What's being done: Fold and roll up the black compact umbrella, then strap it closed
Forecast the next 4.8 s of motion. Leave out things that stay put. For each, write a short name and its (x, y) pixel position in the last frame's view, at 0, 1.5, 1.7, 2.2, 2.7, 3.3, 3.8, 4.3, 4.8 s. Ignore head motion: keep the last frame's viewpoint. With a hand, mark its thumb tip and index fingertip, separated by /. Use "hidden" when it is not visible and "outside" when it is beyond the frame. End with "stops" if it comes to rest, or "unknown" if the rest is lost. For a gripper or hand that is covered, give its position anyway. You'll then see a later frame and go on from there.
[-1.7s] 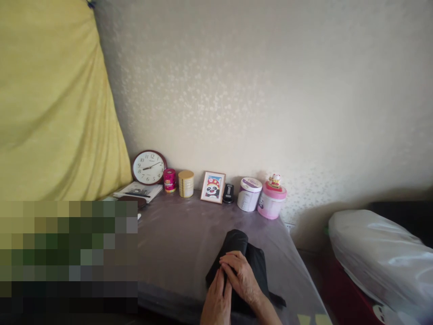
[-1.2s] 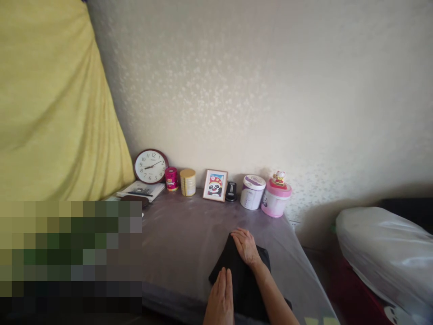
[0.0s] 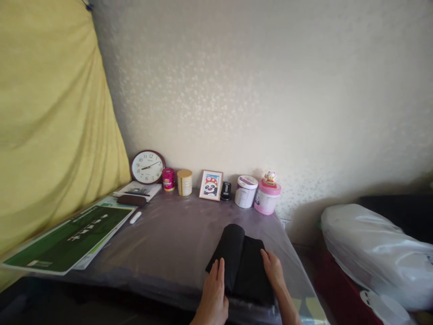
left hand: (218, 301)/(221, 260) (223, 291)/(225, 268) (232, 291)/(232, 262) (222, 295)/(228, 262) (221, 303)/(224, 261) (217, 299)/(220, 257) (218, 299)/(220, 257) (219, 302)/(222, 259) (221, 308)/(222, 260)
right hand: (261, 249)/(258, 255) (225, 235)/(222, 240) (223, 238)/(220, 245) (227, 245)/(221, 243) (237, 227)/(235, 224) (259, 246)/(255, 252) (257, 249)/(256, 253) (255, 240)/(252, 247) (236, 229)/(235, 230)

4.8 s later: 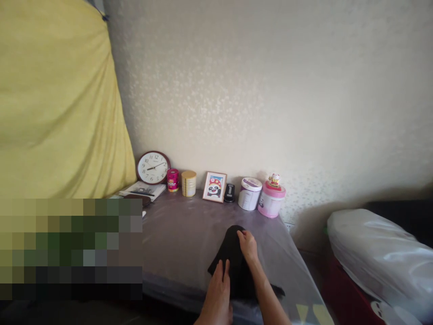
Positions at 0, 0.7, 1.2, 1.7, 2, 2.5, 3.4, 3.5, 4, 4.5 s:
left hand: (225, 311)/(226, 262) (222, 304)/(221, 268) (234, 295)/(236, 272) (231, 289)/(230, 266) (225, 295)/(230, 265) (222, 300)/(225, 264) (220, 305)/(222, 262) (221, 302)/(222, 260) (219, 293)/(216, 256) (219, 296)/(218, 257)
right hand: (240, 231)/(239, 232) (232, 238)/(228, 239) (224, 253)/(222, 246) (224, 252)/(221, 247) (228, 255)/(222, 253) (234, 230)/(229, 228) (263, 245)/(257, 246) (264, 249)/(257, 252) (257, 247)/(255, 246) (258, 247)/(258, 252)

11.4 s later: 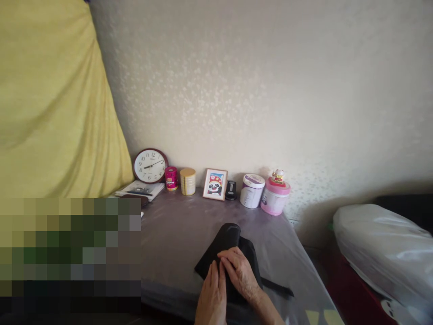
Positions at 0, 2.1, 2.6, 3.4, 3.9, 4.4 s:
black compact umbrella: (228, 261) (240, 261) (239, 265) stops
left hand: (214, 308)/(223, 265) (218, 295)/(221, 269) (230, 309)/(226, 267) (224, 315)/(221, 269) (226, 315)/(221, 267) unknown

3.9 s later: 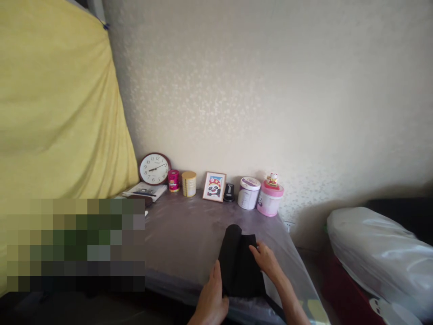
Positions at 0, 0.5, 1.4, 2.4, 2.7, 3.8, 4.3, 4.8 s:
right hand: (252, 246)/(252, 246) (230, 234)/(230, 234) (222, 240)/(220, 248) (227, 229)/(223, 229) (238, 227)/(236, 225) (234, 241)/(234, 237) (226, 243)/(227, 237) (222, 244)/(220, 243)

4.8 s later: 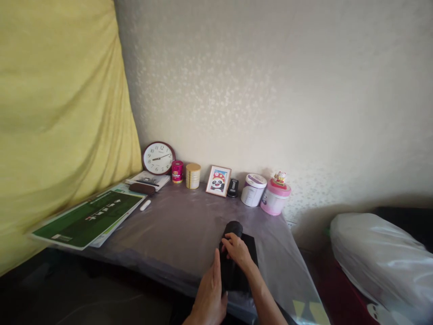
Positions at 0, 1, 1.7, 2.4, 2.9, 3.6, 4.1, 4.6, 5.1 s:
left hand: (220, 295)/(217, 252) (221, 290)/(227, 260) (224, 291)/(225, 257) (219, 296)/(223, 255) (221, 296)/(221, 255) (219, 295)/(220, 255) (220, 291)/(222, 252) (220, 291)/(224, 258) (219, 294)/(223, 257)
right hand: (225, 239)/(223, 238) (226, 245)/(220, 246) (248, 227)/(247, 224) (250, 246)/(250, 243) (238, 235)/(238, 233) (230, 233)/(230, 232) (227, 239)/(221, 237) (228, 246)/(221, 244) (231, 225)/(227, 224)

